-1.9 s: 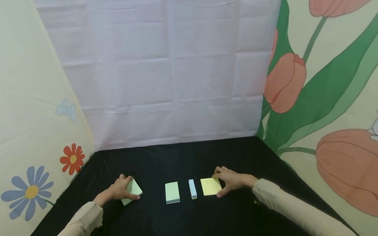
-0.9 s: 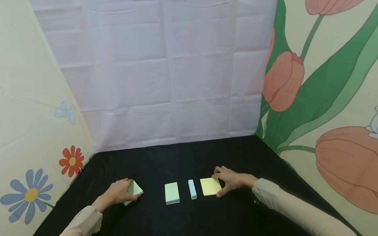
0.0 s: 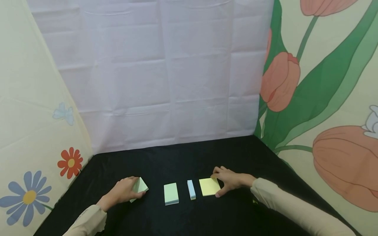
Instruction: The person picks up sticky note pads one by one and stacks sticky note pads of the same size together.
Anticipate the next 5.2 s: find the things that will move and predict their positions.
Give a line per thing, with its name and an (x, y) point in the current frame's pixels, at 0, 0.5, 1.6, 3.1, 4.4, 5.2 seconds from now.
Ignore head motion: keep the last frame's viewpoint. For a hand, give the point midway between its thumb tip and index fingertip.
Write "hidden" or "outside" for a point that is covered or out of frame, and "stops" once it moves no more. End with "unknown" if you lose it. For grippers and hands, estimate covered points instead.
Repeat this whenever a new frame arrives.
square light green sticky note pad: (137, 189) (139, 188) (145, 185) (155, 182) (168, 180) (174, 179)
left hand: (150, 187) (151, 186) (158, 183) (168, 179) (181, 177) (187, 176)

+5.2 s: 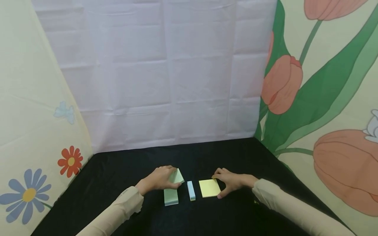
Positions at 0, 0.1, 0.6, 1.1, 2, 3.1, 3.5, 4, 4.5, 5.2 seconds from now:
square light green sticky note pad: (174, 180) (175, 179) (177, 179) (181, 179) (191, 180) (204, 182) (207, 182) (210, 184) stops
left hand: (187, 177) (188, 177) (190, 177) (194, 177) (204, 179) (217, 183) (219, 184) (222, 186) (224, 188) (223, 190)

